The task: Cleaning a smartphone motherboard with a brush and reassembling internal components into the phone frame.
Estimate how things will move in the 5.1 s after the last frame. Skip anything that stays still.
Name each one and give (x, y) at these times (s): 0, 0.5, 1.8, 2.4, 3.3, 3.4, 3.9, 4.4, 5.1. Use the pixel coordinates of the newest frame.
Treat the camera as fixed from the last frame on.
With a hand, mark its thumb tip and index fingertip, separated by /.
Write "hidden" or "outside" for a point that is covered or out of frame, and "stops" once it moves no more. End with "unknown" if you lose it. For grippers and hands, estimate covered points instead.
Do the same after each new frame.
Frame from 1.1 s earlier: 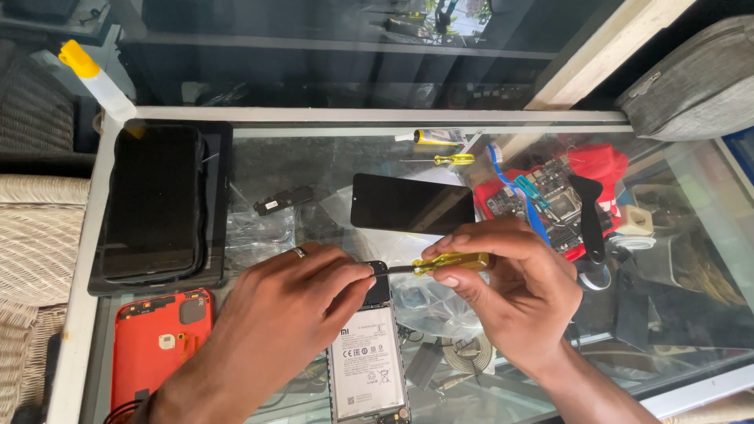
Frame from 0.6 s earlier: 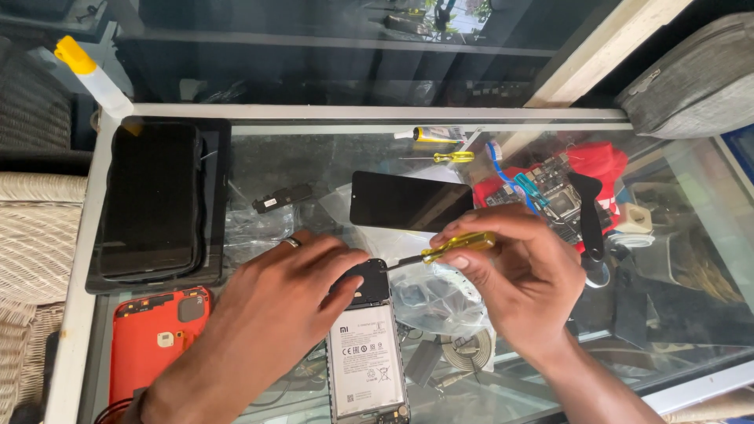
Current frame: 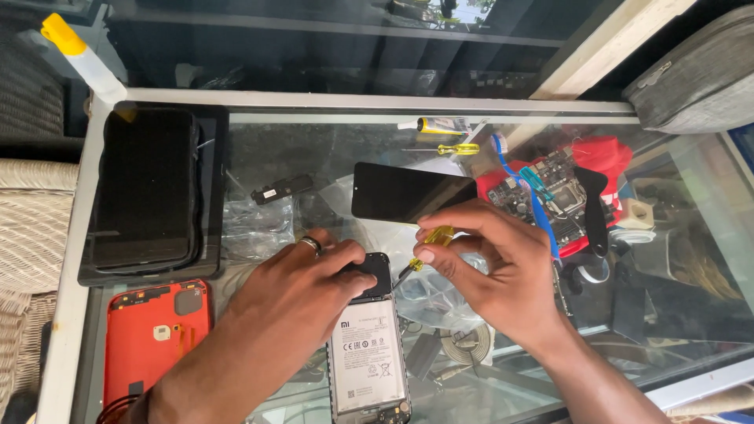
screwdriver with translucent yellow handle: (424, 254) (427, 253) (370, 263) (362, 264) (362, 266) (360, 268) (352, 282) (345, 275) (328, 279)
left hand: (339, 297)/(364, 286) (356, 308)/(359, 270) (312, 284)/(349, 285) (294, 287)/(339, 288) (287, 290)/(337, 293) (289, 287)/(339, 290) (285, 291)/(354, 284) (294, 284)/(336, 291) (325, 291)/(322, 296)
right hand: (419, 254)/(426, 225) (424, 253)/(433, 223) (374, 256)/(391, 233) (367, 259)/(384, 234) (366, 262)/(386, 237) (363, 265)/(383, 239) (338, 301)/(362, 264) (317, 302)/(352, 262) (276, 297)/(352, 278)

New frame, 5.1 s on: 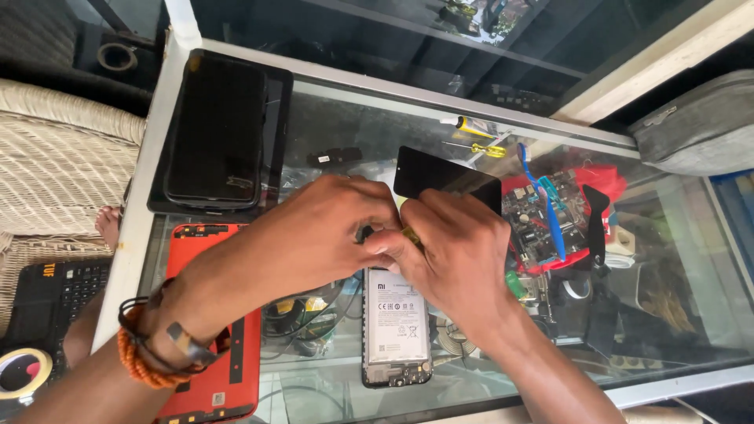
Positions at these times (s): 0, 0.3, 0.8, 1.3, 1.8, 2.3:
left hand: (389, 251)/(388, 254) (389, 250)/(392, 255) (415, 256)/(402, 250) (408, 258)/(398, 251) (422, 260)/(394, 260) (412, 275)/(400, 250)
right hand: (366, 243)/(422, 240) (421, 238)/(395, 220) (395, 248)/(406, 218) (403, 243)/(416, 222) stops

